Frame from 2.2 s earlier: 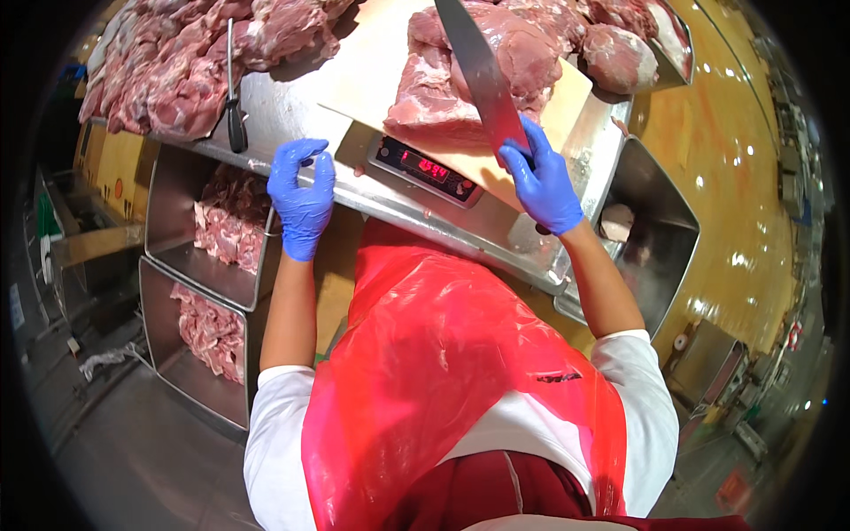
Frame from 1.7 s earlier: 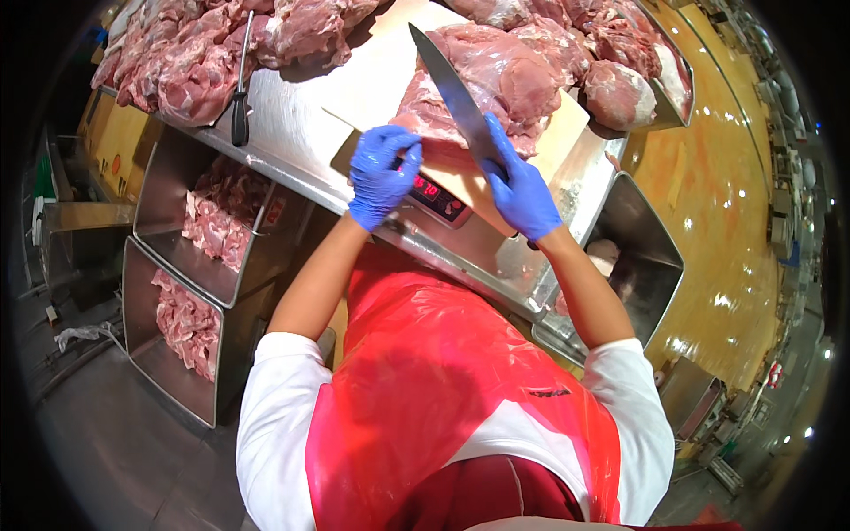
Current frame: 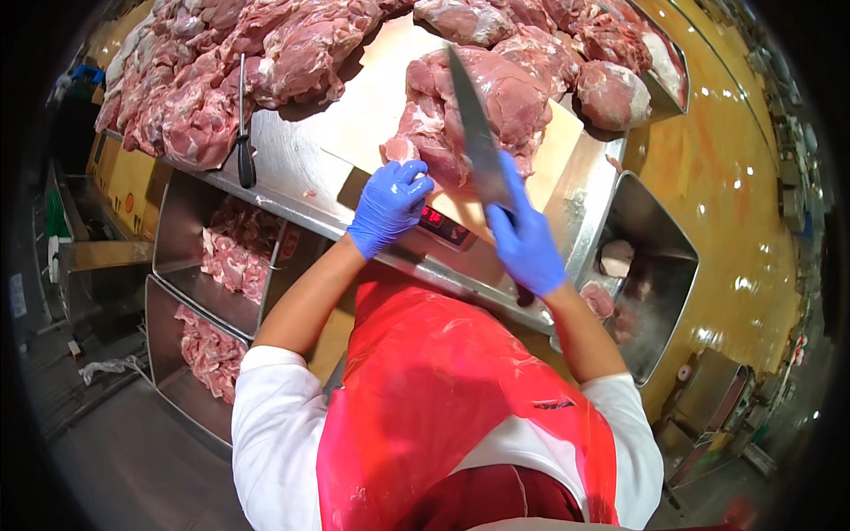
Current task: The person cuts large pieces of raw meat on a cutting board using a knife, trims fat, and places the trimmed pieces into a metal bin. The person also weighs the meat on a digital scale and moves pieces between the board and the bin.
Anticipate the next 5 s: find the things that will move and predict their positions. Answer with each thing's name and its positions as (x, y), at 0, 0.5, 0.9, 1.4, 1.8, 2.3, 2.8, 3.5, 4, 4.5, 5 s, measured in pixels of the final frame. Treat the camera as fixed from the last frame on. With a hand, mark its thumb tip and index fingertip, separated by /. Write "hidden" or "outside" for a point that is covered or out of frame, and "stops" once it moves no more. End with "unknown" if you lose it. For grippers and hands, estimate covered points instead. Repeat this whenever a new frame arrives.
large black-handled knife: (486, 166) (465, 206) (427, 184) (603, 141) (515, 74) (571, 146) (432, 119) (482, 202) (419, 143) (488, 254) (581, 191)
small meat trimming: (400, 153) (388, 117) (394, 132) (177, 188) hidden hidden hidden hidden hidden hidden hidden
fatty meat slice: hidden hidden hidden hidden hidden hidden hidden (412, 134) (412, 149) (404, 66) (175, 202)
left hand: (423, 197)/(429, 188) (365, 136)/(362, 134) (376, 138)/(381, 124) (197, 188)/(179, 187) (472, 191)/(457, 118) (441, 128)/(443, 91) (416, 143)/(414, 131) (407, 146)/(392, 112) (408, 138)/(405, 120) (405, 54)/(403, 55) (172, 212)/(172, 211)
right hand: (499, 208)/(510, 154) (487, 276)/(484, 210) (444, 240)/(446, 181) (585, 166)/(581, 163) (504, 72)/(497, 77) (559, 146)/(553, 142) (432, 142)/(454, 95) (484, 266)/(498, 207) (418, 165)/(435, 117) (533, 343)/(506, 270) (572, 201)/(565, 200)

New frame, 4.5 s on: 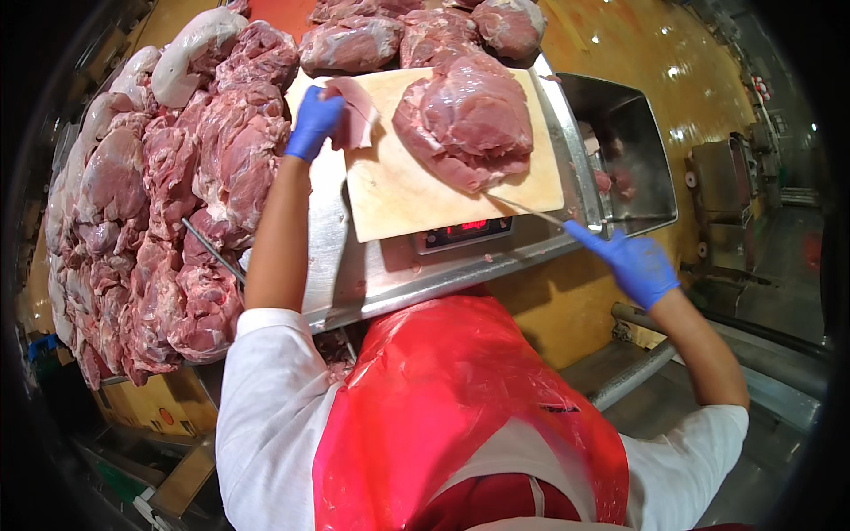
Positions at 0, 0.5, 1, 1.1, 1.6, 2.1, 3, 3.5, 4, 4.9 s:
large black-handled knife: (551, 219) (574, 127) (509, 101) (515, 110) (484, 144) (555, 166) (549, 199) (430, 134) (540, 198) (545, 178)
fatty meat slice: (353, 112) (232, 377) hidden hidden hidden hidden hidden hidden hidden hidden
thin meat strip: hidden hidden hidden hidden hidden (440, 154) (417, 177) (418, 169) (334, 165) hidden
left hand: (347, 99)/(344, 102) (238, 386)/(235, 386) (437, 86)/(437, 75) (430, 70)/(438, 66) (401, 238)/(400, 230) (464, 169)/(454, 168) (391, 180)/(384, 186) (385, 167)/(378, 173) (297, 153)/(302, 158) (394, 137)/(385, 136)
right hand: (622, 257)/(575, 222) (576, 139)/(566, 140) (514, 107)/(506, 101) (516, 120)/(509, 115) (521, 180)/(505, 144) (572, 196)/(565, 160) (599, 219)/(569, 190) (454, 160)/(426, 121) (605, 222)/(562, 196) (544, 211)/(544, 212)

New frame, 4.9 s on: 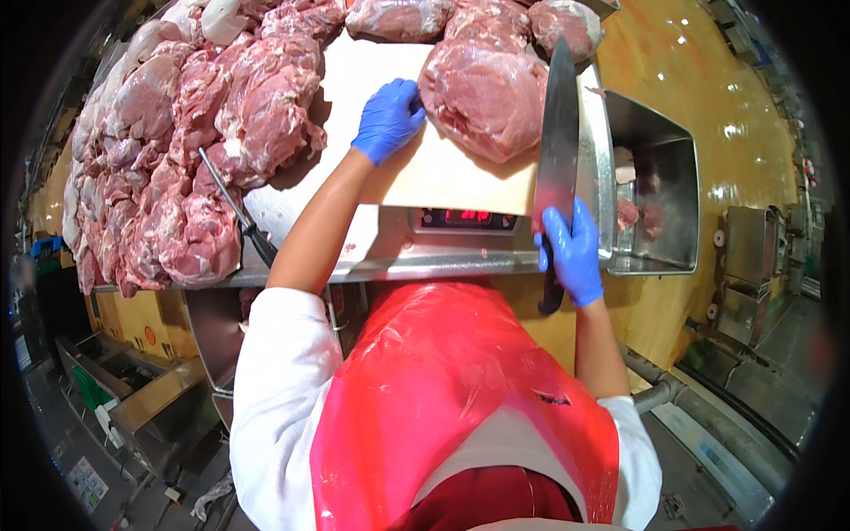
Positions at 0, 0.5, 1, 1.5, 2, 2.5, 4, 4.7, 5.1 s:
large black-handled knife: (556, 179) (584, 148) (462, 160) (481, 212) (597, 135) (523, 70) (572, 82) (499, 125) (437, 139)
large lean cut of raw meat: (483, 98) (496, 104) (496, 104) (496, 104) (496, 104) (462, 104) (466, 102) (452, 106) (452, 106)
tiny meat trimming: hidden hidden (414, 94) (376, 92) hidden hidden hidden hidden hidden
left hand: (415, 107)/(406, 104) (402, 111)/(389, 92) (408, 94)/(405, 93) (358, 104)/(354, 97) (334, 162)/(315, 134) (443, 94)/(419, 69) (466, 131)/(459, 75) (401, 180)/(378, 152) (427, 171)/(418, 163)
right hand: (547, 212)/(547, 215) (569, 173)/(568, 176) (484, 187)/(482, 140) (496, 238)/(497, 184) (589, 139)/(580, 139) (520, 80)/(520, 74) (568, 71)/(556, 64) (509, 151)/(507, 127) (470, 166)/(452, 117)

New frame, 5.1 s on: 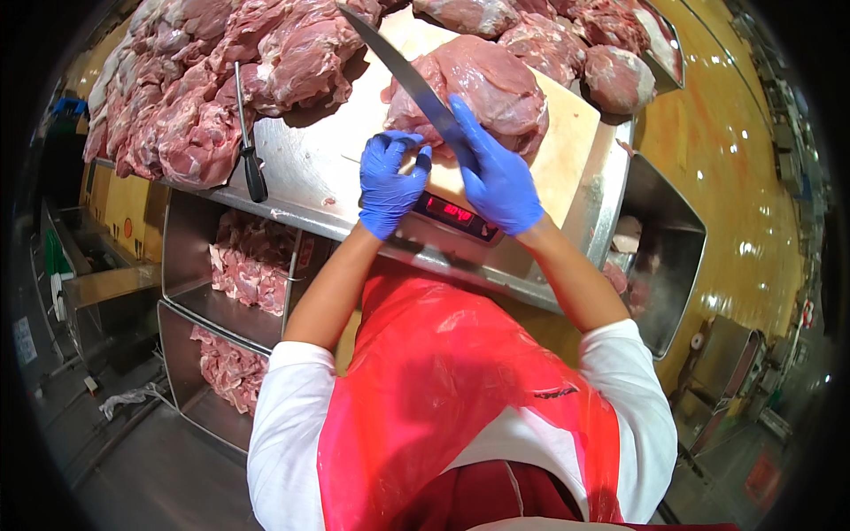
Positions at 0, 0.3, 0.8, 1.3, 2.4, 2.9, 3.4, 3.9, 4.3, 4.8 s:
large black-handled knife: (441, 119) (468, 157) (453, 111) (505, 197) (598, 194) (589, 101) (558, 133) (642, 343) (619, 331) (543, 184)
large lean cut of raw meat: (475, 97) (475, 97) (475, 97) (475, 97) (475, 97) (484, 109) (472, 107) (647, 269) (620, 287) (620, 287)
small meat trimming: hidden (415, 135) (411, 133) (394, 131) hidden hidden hidden hidden hidden hidden
left hand: (425, 152)/(418, 140) (420, 141)/(417, 136) (419, 149)/(412, 134) (389, 152)/(382, 137) (254, 194)/(231, 183) (425, 89)/(415, 64) (473, 73)/(477, 71) (685, 266)/(680, 229) (527, 188)/(523, 164) (272, 92)/(260, 88)
right hand: (465, 157)/(462, 102) (503, 195)/(485, 150) (489, 169)/(479, 108) (550, 245)/(515, 186) (586, 221)/(615, 189) (576, 106)/(566, 104) (557, 144)/(548, 137) (665, 342)/(659, 340) (617, 328)/(613, 325) (530, 197)/(530, 203)

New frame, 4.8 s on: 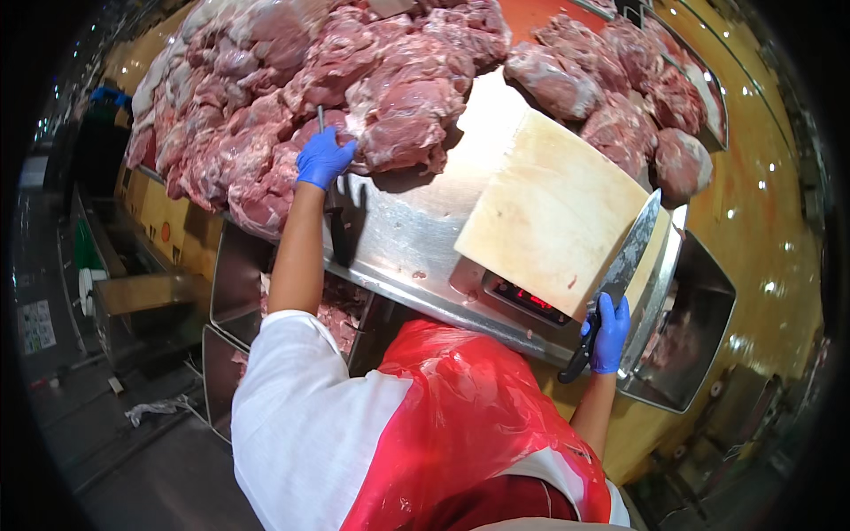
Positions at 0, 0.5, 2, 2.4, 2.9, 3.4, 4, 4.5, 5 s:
large black-handled knife: (616, 281) (639, 262) (586, 409) (610, 409) (568, 318) (550, 209) (474, 261) (415, 271) (338, 290)
black-handled honing steel: (329, 192) (333, 174) (497, 354) (478, 283) (381, 242) (404, 251) stops
small meat scraps: (678, 229) (678, 229) (678, 229) (678, 229) (678, 229) (678, 229) (654, 232) (605, 346) (610, 348)
left hand: (359, 147)/(343, 139) (348, 236)/(327, 203) (465, 333)/(464, 337) (437, 268)/(434, 265) (339, 229)/(339, 202) (543, 306)/(531, 307) (494, 312)/(486, 328) (441, 317)/(435, 327) (381, 323)/(372, 327)
right hand: (605, 293)/(603, 297) (624, 277)/(624, 274) (559, 438)/(555, 440) (607, 425)/(571, 432) (561, 353)/(551, 356) (659, 264)/(664, 247) (647, 242)/(656, 222) (611, 355)/(626, 340) (598, 360)/(613, 351)

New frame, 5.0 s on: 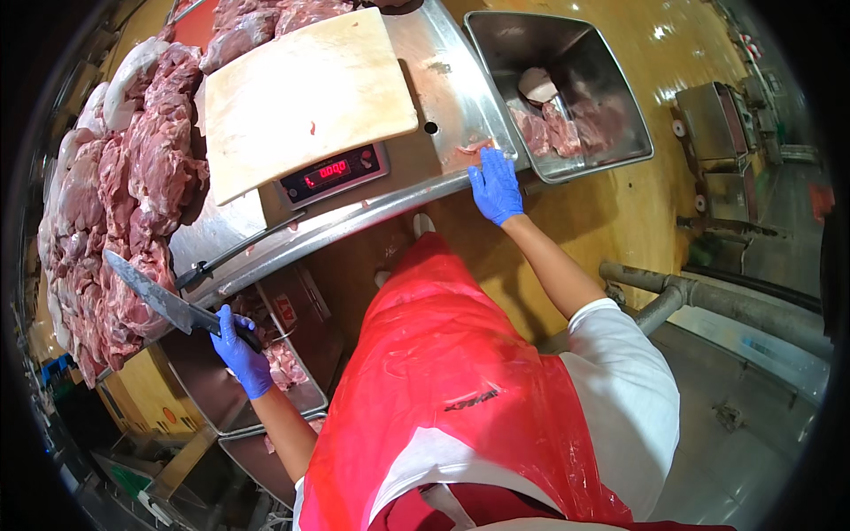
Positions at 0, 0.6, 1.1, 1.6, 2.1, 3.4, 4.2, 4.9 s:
large black-handled knife: (177, 309) (180, 288) (184, 327) (203, 437) (193, 409) (230, 444) (211, 416) (463, 94)
small meat scraps: (474, 147) (466, 157) (398, 183) (189, 345) hidden hidden hidden hidden
left hand: (226, 307)/(229, 318) (236, 291)/(240, 294) (233, 328)/(234, 333) (241, 430)/(244, 434) (226, 401)/(228, 404) (264, 430)/(266, 434) (252, 410)/(252, 413) (254, 202)/(258, 194)
right hand: (473, 167)/(484, 148) (469, 147)/(466, 124) (384, 193)/(392, 182) (201, 356)/(196, 343) (288, 246)/(288, 227) (217, 322)/(202, 305) (253, 354)/(243, 343) (455, 130)/(448, 148)

